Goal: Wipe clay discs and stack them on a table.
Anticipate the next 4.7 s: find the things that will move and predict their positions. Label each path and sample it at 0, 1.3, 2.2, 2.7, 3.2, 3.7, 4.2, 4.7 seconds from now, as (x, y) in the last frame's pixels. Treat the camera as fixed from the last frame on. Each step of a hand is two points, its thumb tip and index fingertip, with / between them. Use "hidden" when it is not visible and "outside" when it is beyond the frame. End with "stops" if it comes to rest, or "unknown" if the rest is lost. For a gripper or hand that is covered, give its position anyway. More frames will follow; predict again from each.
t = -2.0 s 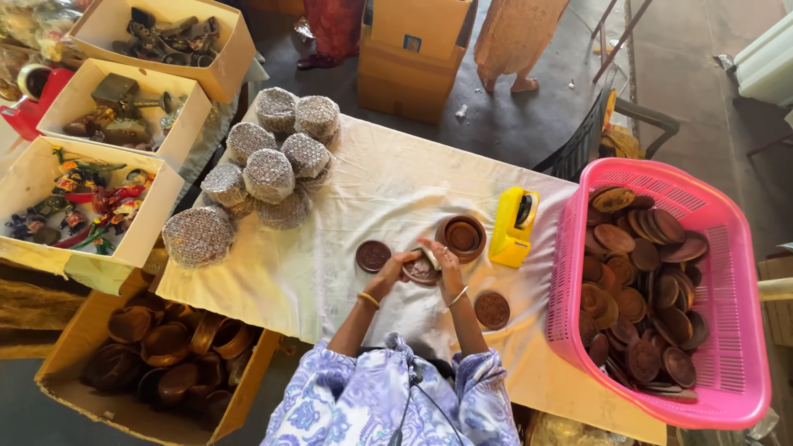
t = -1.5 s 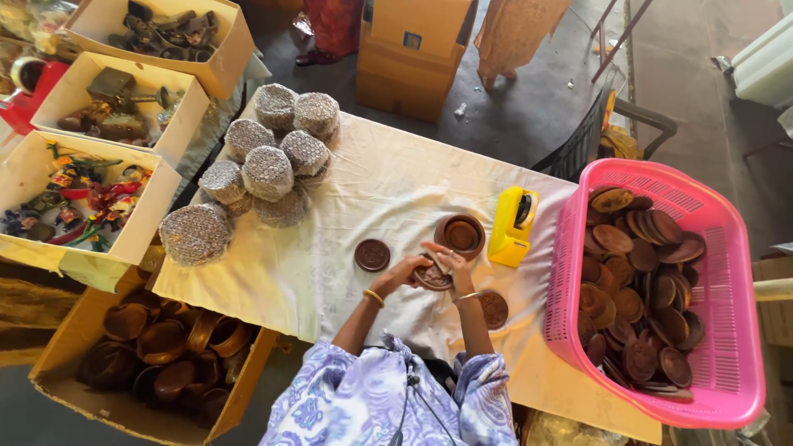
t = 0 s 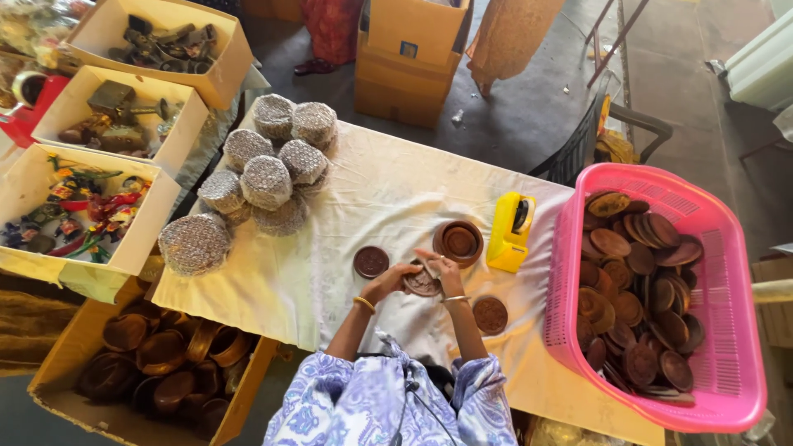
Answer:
brown clay disc: (421, 281) (408, 261) (395, 274) (404, 277) (401, 260) (397, 262) (406, 276) (411, 274)
left hand: (416, 262)/(419, 274) (401, 244)/(405, 238) (396, 241)/(426, 243) (398, 252)/(424, 249) (398, 238)/(421, 234) (383, 241)/(409, 239) (397, 248)/(419, 245) (407, 254)/(426, 251)
right hand: (435, 260)/(426, 245) (431, 257)/(437, 239) (404, 267)/(396, 250) (396, 281)/(396, 256) (405, 265)/(398, 247) (409, 266)/(402, 249) (415, 266)/(420, 259) (419, 256)/(418, 249)

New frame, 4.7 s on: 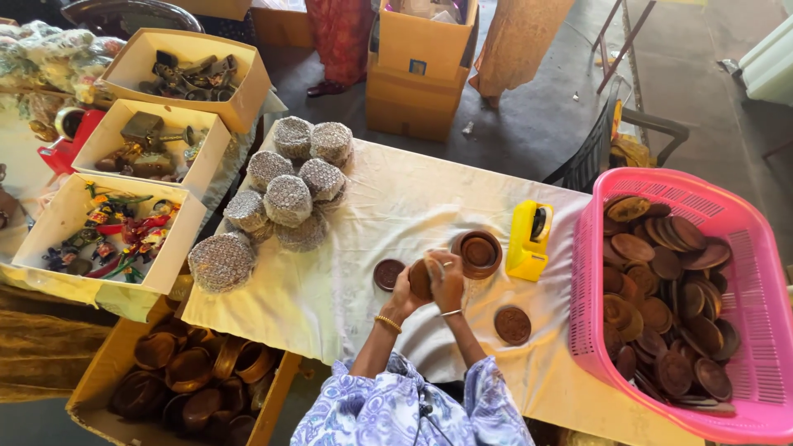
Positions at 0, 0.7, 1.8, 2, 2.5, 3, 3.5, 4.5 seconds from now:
brown clay disc: (421, 280) (421, 272) (422, 283) (432, 281) (421, 280) (444, 272) (433, 281) (440, 275)
small beige wiping cloth: (435, 268) (439, 271) (439, 274) (449, 274) (454, 275) (459, 276) (445, 268) (459, 273)
left hand: (416, 261)/(435, 256) (415, 259)/(433, 255) (413, 260)/(434, 267) (432, 279)/(444, 274) (426, 291)/(427, 280) (443, 290)/(445, 279) (430, 290)/(440, 281) (443, 285)/(434, 276)
right hand: (427, 261)/(427, 255) (434, 263)/(437, 258) (431, 267)/(434, 256) (446, 270)/(448, 262) (423, 282)/(411, 269) (459, 270)/(451, 265) (447, 270)/(441, 262) (462, 269)/(451, 269)

